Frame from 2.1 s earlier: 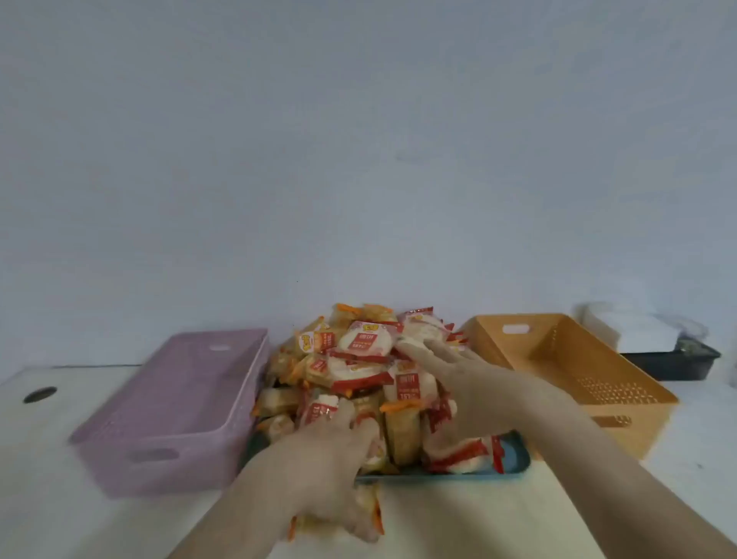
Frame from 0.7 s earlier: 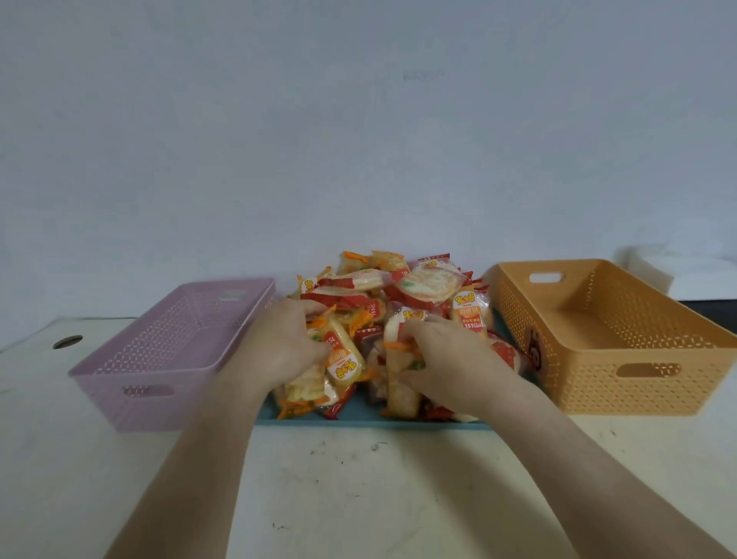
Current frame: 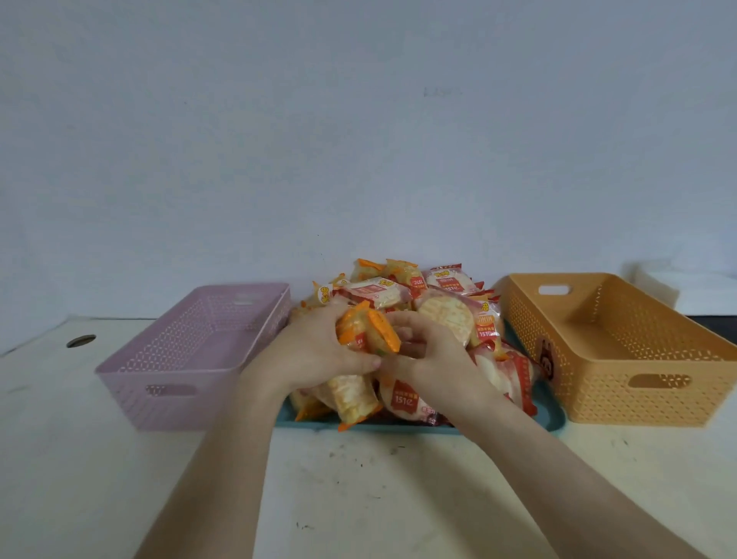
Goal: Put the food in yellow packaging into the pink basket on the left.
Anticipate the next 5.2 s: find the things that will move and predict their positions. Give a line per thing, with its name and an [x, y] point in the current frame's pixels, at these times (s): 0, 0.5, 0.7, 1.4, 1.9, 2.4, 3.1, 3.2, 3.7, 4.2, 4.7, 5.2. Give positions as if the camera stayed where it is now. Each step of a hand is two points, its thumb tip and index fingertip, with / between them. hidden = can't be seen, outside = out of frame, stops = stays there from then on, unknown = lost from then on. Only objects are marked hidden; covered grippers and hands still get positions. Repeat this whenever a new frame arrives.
bunch of yellow snack packets: [349, 375] [290, 312] [231, 279] [200, 364] stops
yellow snack packet: [375, 328] [292, 275] [233, 250] hidden hidden hidden hidden hidden hidden hidden hidden hidden
bunch of yellow snack packets: hidden [287, 389] [287, 389] [292, 358] [315, 358] [325, 346] [328, 283] [339, 294] [291, 312] [257, 328] [230, 340] [230, 340]
red rice cracker packet: hidden [338, 380] [317, 375] [355, 378] [367, 385] [367, 385] [367, 385] [367, 385] [367, 385] [367, 385] hidden hidden
red rice cracker packet: [374, 293] [374, 293] [374, 293] [374, 293] [374, 293] [385, 294] [395, 312] [385, 318] [385, 318] [352, 329] [369, 319] [348, 321]
bunch of red rice cracker packets: hidden hidden hidden hidden hidden hidden hidden hidden hidden [366, 372] [375, 370] [389, 321]
left hand: [395, 364]/[379, 318] [310, 284]/[297, 273] [235, 260]/[214, 239] [338, 412]/[345, 349] [302, 335]/[331, 323] [327, 356]/[326, 318] [337, 274]/[329, 275] [350, 282]/[341, 277] [298, 293]/[289, 257] [264, 308]/[281, 281] [360, 402]/[339, 326] [334, 332]/[330, 305]
right hand: [374, 357]/[367, 323] [320, 289]/[329, 261] [300, 372]/[297, 345] [342, 395]/[357, 349] [376, 342]/[375, 302] [396, 291]/[390, 285] [379, 306]/[393, 290] [357, 310]/[365, 268] [325, 317]/[331, 286] [366, 335]/[357, 307] [367, 374]/[368, 295] [390, 294]/[415, 260]

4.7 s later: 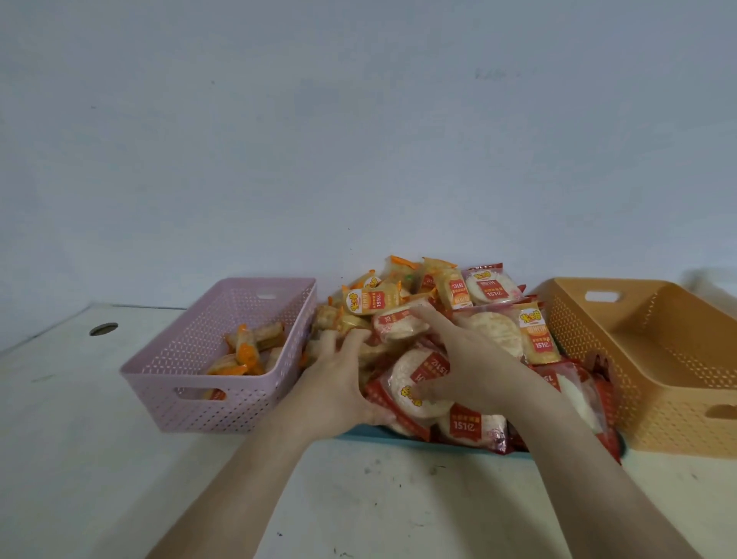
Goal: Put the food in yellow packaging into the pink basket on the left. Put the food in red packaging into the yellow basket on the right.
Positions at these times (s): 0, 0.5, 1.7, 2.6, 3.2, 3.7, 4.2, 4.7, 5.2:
red rice cracker packet: [402, 322] [380, 324] hidden hidden hidden hidden hidden hidden hidden
bunch of red rice cracker packets: [415, 383] [434, 332] [603, 284] [675, 362] stops
bunch of red rice cracker packets: hidden hidden hidden [484, 379] [485, 338] [569, 296] [700, 360] stops
bunch of red rice cracker packets: hidden hidden hidden hidden hidden [565, 403] [571, 387] [530, 385] [535, 374]
left hand: [397, 416]/[374, 330] [371, 340]/[366, 309] [544, 308]/[518, 237] [510, 371]/[475, 377] [467, 325]/[450, 299] [531, 353]/[517, 325] [540, 396]/[548, 355] [545, 414]/[494, 372] [522, 364]/[513, 313]
right hand: [406, 386]/[408, 300] [435, 301]/[462, 264] [583, 300]/[615, 232] [519, 392]/[547, 320] [546, 348]/[542, 316] [574, 309]/[608, 258] [573, 353]/[552, 325] [540, 434]/[537, 362] [523, 440]/[540, 379]

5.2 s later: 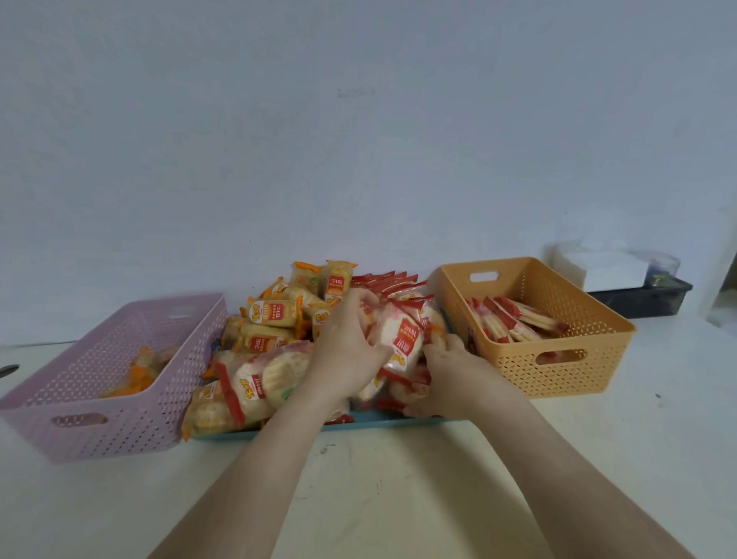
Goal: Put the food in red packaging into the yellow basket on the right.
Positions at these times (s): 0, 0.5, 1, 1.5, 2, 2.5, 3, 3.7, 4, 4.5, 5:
yellow perforated plastic basket: [533, 326] [533, 326] [533, 326] [533, 326] [556, 315] [421, 317] [401, 352] stops
bunch of red rice cracker packets: [395, 349] [391, 353] [368, 306] [557, 220] [563, 271] [457, 272] [429, 309] [429, 309] hidden hidden hidden
left hand: [393, 343]/[379, 300] [374, 344]/[390, 333] [349, 288]/[353, 269] [537, 236]/[512, 180] [492, 295]/[489, 282] [344, 327]/[348, 281] [407, 369]/[410, 331] [380, 325]/[378, 328] [403, 384]/[400, 373] [407, 375]/[392, 372] [394, 367]/[397, 347]
right hand: [401, 409]/[422, 354] [398, 391]/[405, 347] [405, 299]/[385, 288] [553, 239]/[608, 174] [569, 264]/[581, 242] [408, 319]/[438, 279] [398, 371]/[390, 329] [398, 379]/[399, 370] [402, 337]/[394, 340] [445, 364]/[427, 311] [449, 336]/[397, 325]

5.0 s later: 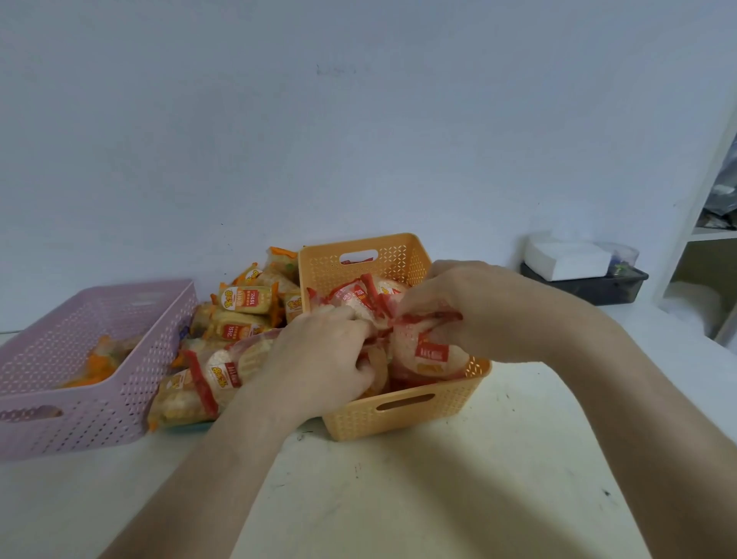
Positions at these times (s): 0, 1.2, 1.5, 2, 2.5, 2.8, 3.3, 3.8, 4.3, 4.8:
red rice cracker packet: [427, 349] [426, 310] [438, 347] [432, 384] [453, 399] stops
red rice cracker packet: hidden hidden hidden hidden [363, 317] [374, 314] [371, 326] [370, 358] [379, 382] [389, 393]
red rice cracker packet: hidden hidden hidden hidden hidden hidden hidden [417, 353] [434, 330] [441, 368]
left hand: [375, 352]/[378, 333] [436, 391]/[395, 400] [447, 394]/[379, 409] [435, 398]/[376, 406] [361, 366]/[382, 342] [358, 335]/[384, 306] [369, 326]/[371, 301] [376, 353]/[378, 331] [394, 376]/[399, 359] [407, 381]/[395, 377]
right hand: [431, 320]/[379, 309] [433, 287]/[423, 278] [432, 315]/[405, 325] [398, 351]/[419, 380] [414, 358]/[433, 378] [417, 362]/[419, 352] [400, 365]/[414, 350] [404, 364]/[397, 363] [430, 312]/[408, 287] [406, 387]/[395, 343]

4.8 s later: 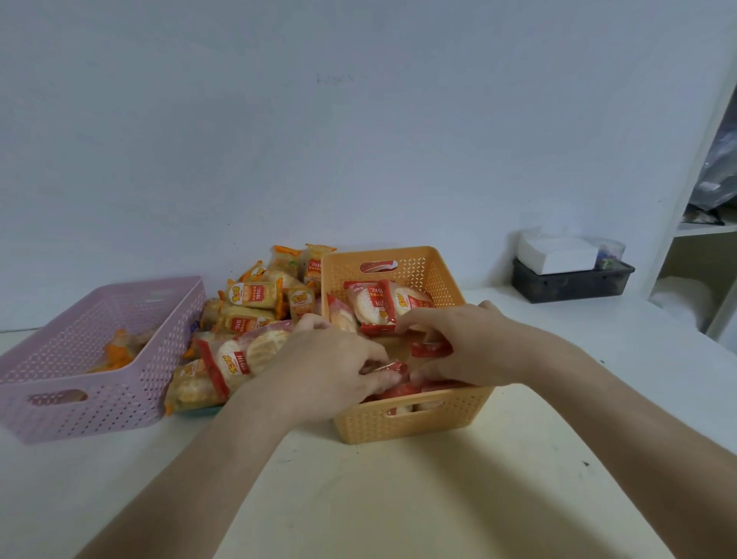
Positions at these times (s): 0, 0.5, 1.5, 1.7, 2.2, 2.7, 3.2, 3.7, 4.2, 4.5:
red rice cracker packet: [386, 375] [393, 373] [367, 383] [367, 383] [367, 383] [367, 383] hidden hidden hidden hidden
red rice cracker packet: [431, 348] [431, 365] [435, 364] [435, 364] [435, 364] [435, 364] hidden hidden hidden hidden
red rice cracker packet: [368, 304] [368, 304] [370, 304] [375, 302] [374, 325] [373, 349] [362, 363] stops
left hand: [402, 362]/[391, 361] [424, 377]/[390, 363] [365, 359]/[353, 310] [374, 339]/[369, 300] [376, 299]/[369, 284] [380, 346]/[371, 361] [376, 306]/[360, 335] [358, 324]/[361, 325] [376, 300]/[405, 273] [391, 322]/[390, 315]
right hand: [401, 367]/[391, 329] [420, 318]/[418, 326] [399, 324]/[383, 323] [403, 312]/[403, 315] [407, 305]/[403, 275] [416, 315]/[410, 307] [394, 348]/[377, 340] [391, 342]/[382, 353] [387, 342]/[393, 325] [386, 343]/[403, 324]

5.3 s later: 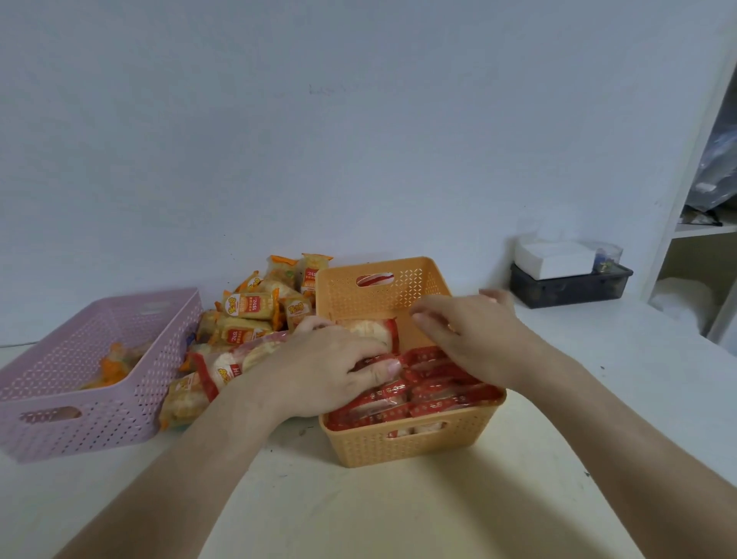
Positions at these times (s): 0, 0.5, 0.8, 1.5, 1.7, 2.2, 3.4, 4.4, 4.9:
yellow perforated plastic basket: [400, 360] [400, 360] [400, 360] [396, 363] [396, 362] [449, 365] [471, 367] stops
red rice cracker packet: [371, 334] [366, 332] [363, 295] [374, 352] [377, 356] hidden hidden hidden hidden
bunch of red rice cracker packets: [234, 362] [234, 362] [234, 362] [234, 362] [234, 362] [234, 362] [228, 361] [217, 346] [306, 249]
left hand: [402, 358]/[392, 369] [355, 334]/[351, 345] [359, 324]/[360, 266] [388, 346]/[393, 339] [381, 347]/[389, 347] [440, 338]/[430, 363] [290, 371]/[246, 307] [245, 301]/[225, 297] [322, 226]/[319, 199]
right hand: [414, 306]/[406, 314] [379, 340]/[377, 317] [369, 307]/[357, 268] [395, 353]/[394, 349] [407, 345]/[426, 363] [456, 338]/[483, 366] [309, 354]/[350, 308] [236, 360]/[250, 329] [380, 266]/[377, 231]

